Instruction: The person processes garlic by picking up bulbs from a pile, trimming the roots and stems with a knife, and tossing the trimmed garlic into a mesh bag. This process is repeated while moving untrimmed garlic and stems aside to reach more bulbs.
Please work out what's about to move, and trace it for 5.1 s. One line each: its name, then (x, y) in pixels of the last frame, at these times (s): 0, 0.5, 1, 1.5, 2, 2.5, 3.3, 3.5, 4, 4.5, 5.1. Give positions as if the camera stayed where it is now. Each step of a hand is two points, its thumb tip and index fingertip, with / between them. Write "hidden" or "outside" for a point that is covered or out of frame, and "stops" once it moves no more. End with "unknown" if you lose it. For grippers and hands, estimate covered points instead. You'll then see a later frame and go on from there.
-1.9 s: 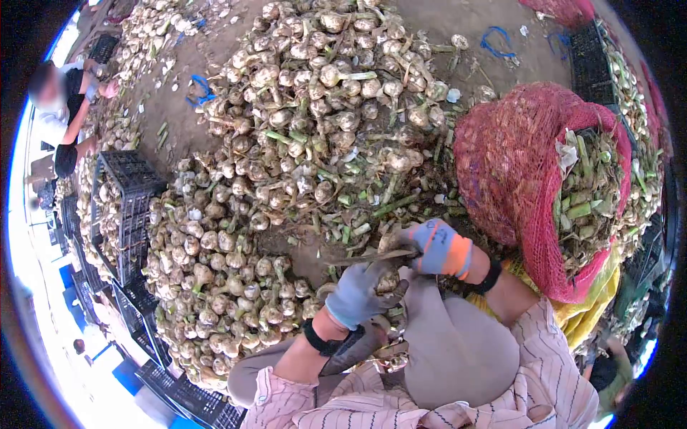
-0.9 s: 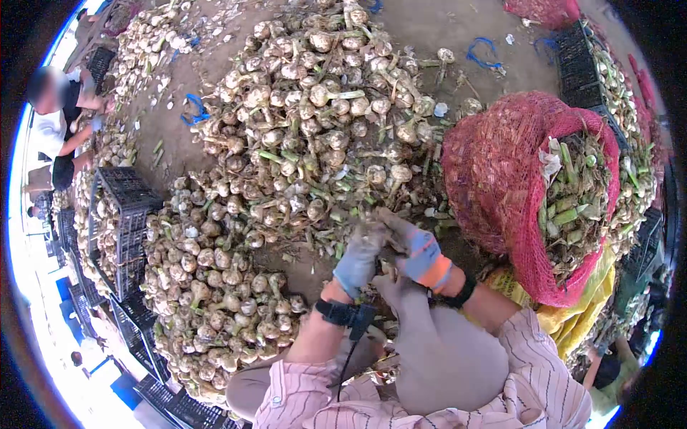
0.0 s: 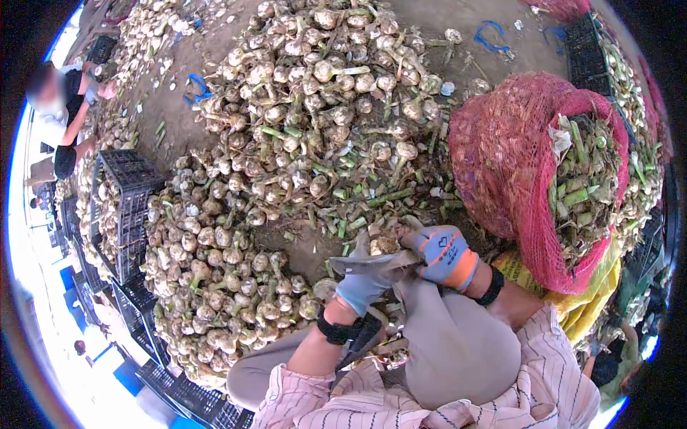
knife: (372, 262) (422, 204) (405, 233) (441, 240) (374, 275) (377, 279) (386, 250) (388, 243) (393, 224) (398, 229) (395, 239)
garlic bulb: (383, 248) (392, 261) (384, 256) (378, 251) (384, 254) (389, 255) (214, 340) hidden hidden hidden hidden
garlic bulb: (406, 151) (406, 151) (406, 151) (406, 151) (406, 151) (406, 151) (401, 146) (389, 167) (349, 225) (368, 252) (363, 261)
left hand: (405, 265)/(410, 245) (417, 273)/(391, 228) (390, 281)/(404, 258) (395, 271)/(387, 231) (406, 275)/(390, 239) (412, 276)/(393, 238) (226, 348)/(204, 336) (327, 252)/(319, 230) (380, 237)/(356, 204) (390, 270)/(379, 242) (379, 273)/(384, 242)
right hand: (417, 269)/(410, 243) (427, 254)/(415, 236) (427, 247)/(418, 226) (448, 250)/(444, 234) (419, 270)/(413, 247) (419, 271)/(416, 251) (401, 160)/(405, 146) (388, 178)/(390, 155) (399, 239)/(388, 216) (420, 232)/(418, 215) (405, 258)/(395, 238)

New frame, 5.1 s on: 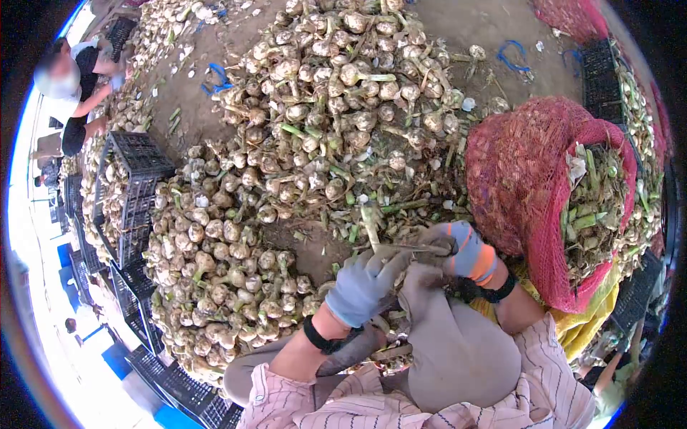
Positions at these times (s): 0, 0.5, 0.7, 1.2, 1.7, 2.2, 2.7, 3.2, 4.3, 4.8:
knife: (413, 249) (454, 238) (450, 184) (438, 119) (374, 38) (318, 28) (384, 78) hidden hidden (272, 152)
garlic bulb: (383, 268) (333, 259) hidden hidden hidden hidden hidden hidden hidden hidden
garlic bulb: hidden hidden hidden hidden hidden hidden hidden hidden (317, 106) (241, 170)
left hand: (394, 280)/(403, 250) (336, 275)/(346, 256) (237, 286)/(229, 276) (348, 93)/(323, 66) (369, 153)/(375, 125) (316, 107)/(291, 86) (309, 150)/(298, 135) (302, 143)/(288, 115) (264, 192)/(270, 174) (253, 190)/(247, 142)
right hand: (421, 268)/(414, 247) (456, 245)/(451, 236) (449, 216)/(449, 207) (426, 144)/(429, 133) (375, 53)/(381, 46) (336, 31)/(343, 30) (388, 86)/(398, 77) (341, 71)/(343, 64) (331, 132)/(327, 127) (284, 166)/(284, 150)

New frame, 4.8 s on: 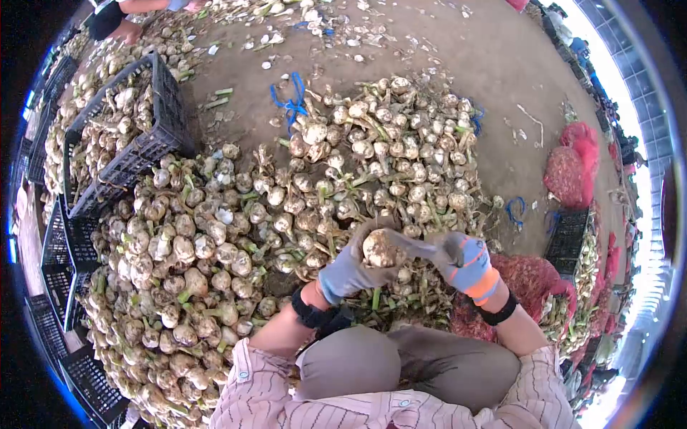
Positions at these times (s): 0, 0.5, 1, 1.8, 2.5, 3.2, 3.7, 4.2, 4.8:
knife: (413, 247) (371, 265) (371, 277) (410, 246) (363, 203) (317, 163) (323, 268) (318, 282) (346, 272)
garlic bulb: (380, 248) (382, 249) (383, 251) (392, 268) (270, 275) hidden hidden hidden hidden
garlic bulb: hidden hidden hidden hidden hidden (300, 206) (312, 258) (317, 269) (324, 285)
left hand: (398, 275)/(393, 224) (399, 280)/(398, 246) (404, 274)/(389, 234) (400, 278)/(410, 244) (275, 277)/(284, 257) (317, 235)/(281, 197) (333, 276)/(313, 240) (333, 285)/(322, 255) (340, 294)/(335, 253)
right hand: (427, 266)/(424, 251) (421, 260)/(421, 244) (417, 274)/(417, 255) (418, 261)/(412, 243) (410, 208)/(411, 201) (316, 180)/(298, 187) (359, 268)/(350, 247) (366, 271)/(361, 252) (348, 280)/(346, 262)

